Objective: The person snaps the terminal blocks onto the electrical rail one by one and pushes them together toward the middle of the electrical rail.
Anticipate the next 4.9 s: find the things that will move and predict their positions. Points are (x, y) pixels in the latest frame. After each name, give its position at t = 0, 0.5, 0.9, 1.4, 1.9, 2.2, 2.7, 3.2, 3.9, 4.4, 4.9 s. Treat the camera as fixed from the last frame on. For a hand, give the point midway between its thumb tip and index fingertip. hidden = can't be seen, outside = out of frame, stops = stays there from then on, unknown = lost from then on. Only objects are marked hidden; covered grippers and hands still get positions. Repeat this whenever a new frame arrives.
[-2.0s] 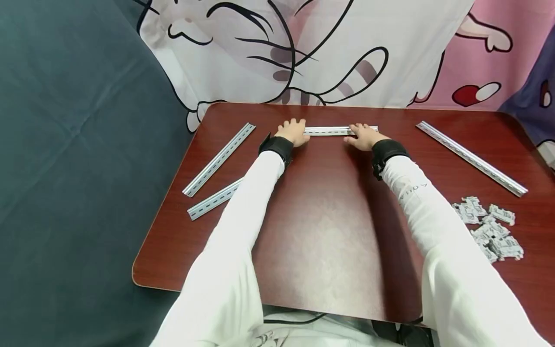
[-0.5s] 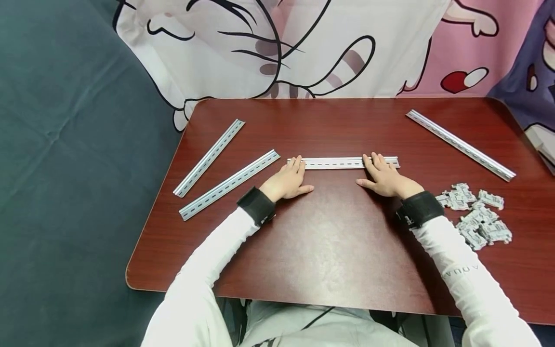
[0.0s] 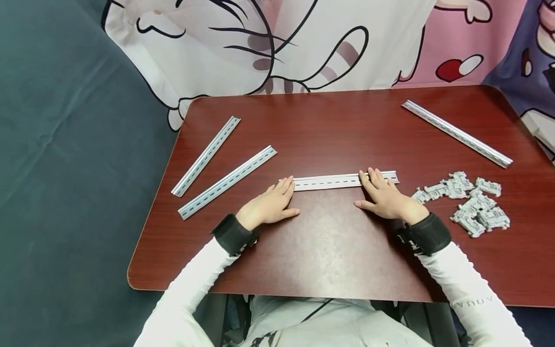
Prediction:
grey terminal block: (421, 197) (421, 197) (410, 199) (369, 190) (279, 189) (274, 188) (275, 183) (280, 186) stops
grey terminal block: (435, 191) (435, 191) (435, 191) (435, 191) (435, 191) (435, 191) (435, 191) (435, 191) (435, 191) (437, 190) (423, 187)
left hand: (291, 196) (281, 202) (277, 203) stops

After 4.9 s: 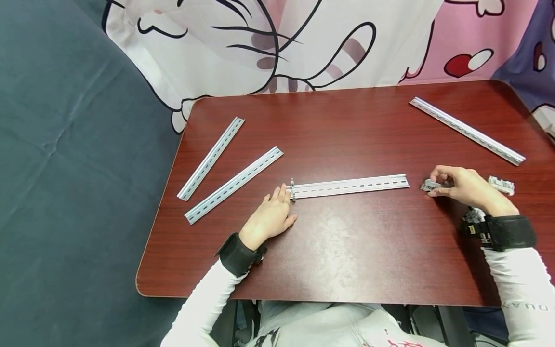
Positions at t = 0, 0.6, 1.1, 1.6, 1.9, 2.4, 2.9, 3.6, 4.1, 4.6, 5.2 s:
grey terminal block: (433, 185) (405, 182) (366, 176) (318, 186) (312, 188) stops
right hand: (426, 189) (395, 184) (356, 175) (317, 187) (311, 189) (307, 190) (307, 190) (304, 189) (364, 176) (458, 185) (466, 190)

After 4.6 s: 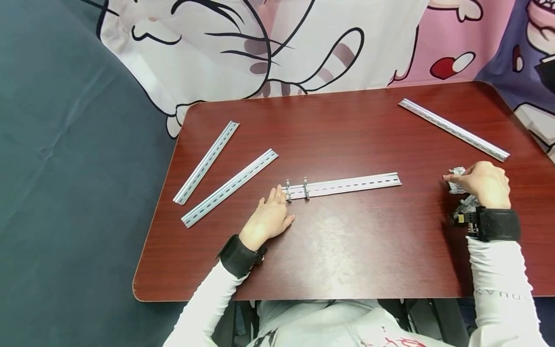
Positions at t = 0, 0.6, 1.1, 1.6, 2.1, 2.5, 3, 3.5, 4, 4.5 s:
grey terminal block: (456, 185) (447, 182) (436, 182) (394, 177) (384, 177) stops
right hand: (447, 181) (455, 186) (432, 183) (391, 172) (381, 174) (380, 175) (380, 176) (380, 176) (380, 176) (377, 182)

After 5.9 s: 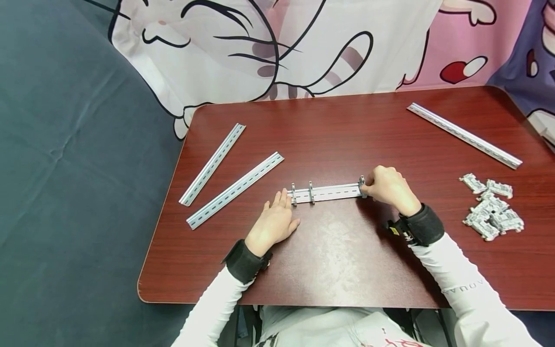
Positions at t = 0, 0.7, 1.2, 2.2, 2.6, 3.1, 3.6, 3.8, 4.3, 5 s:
grey terminal block: (311, 193) (311, 193) (311, 191) (326, 188) (338, 187) (346, 185) (349, 185) stops
right hand: (358, 192) (351, 192) (313, 192) (321, 196) (336, 193) (346, 191) (349, 191) (350, 191) (320, 191) (286, 199)

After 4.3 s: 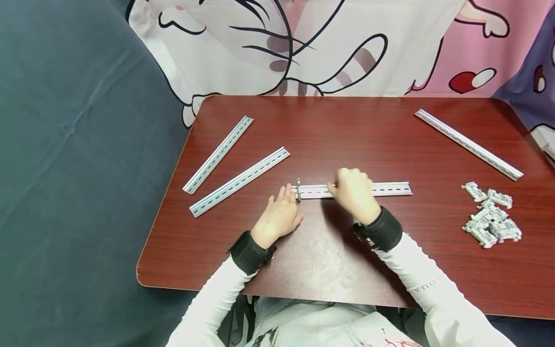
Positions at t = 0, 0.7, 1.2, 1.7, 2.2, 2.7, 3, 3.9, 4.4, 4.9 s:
grey terminal block: (298, 190) (299, 187) (304, 186) (323, 186) (341, 185) (351, 184) (353, 184) (349, 186) stops
right hand: (326, 188) (292, 194) (297, 193) (319, 193) (339, 193) (350, 192) (353, 193) (348, 198) (366, 194) (375, 199)

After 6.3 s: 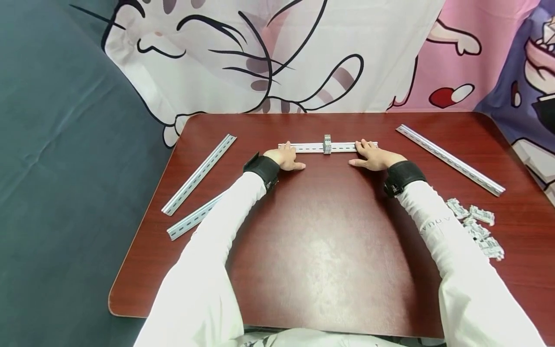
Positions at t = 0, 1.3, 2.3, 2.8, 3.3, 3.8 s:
slotted metal rail: (328, 147) (319, 127) stops
slotted metal rail: (212, 206) (212, 206) (212, 206) (214, 200) (219, 202) (257, 197)
left hand: (294, 157) (287, 134) (275, 134) (217, 195) (197, 224) (228, 220)

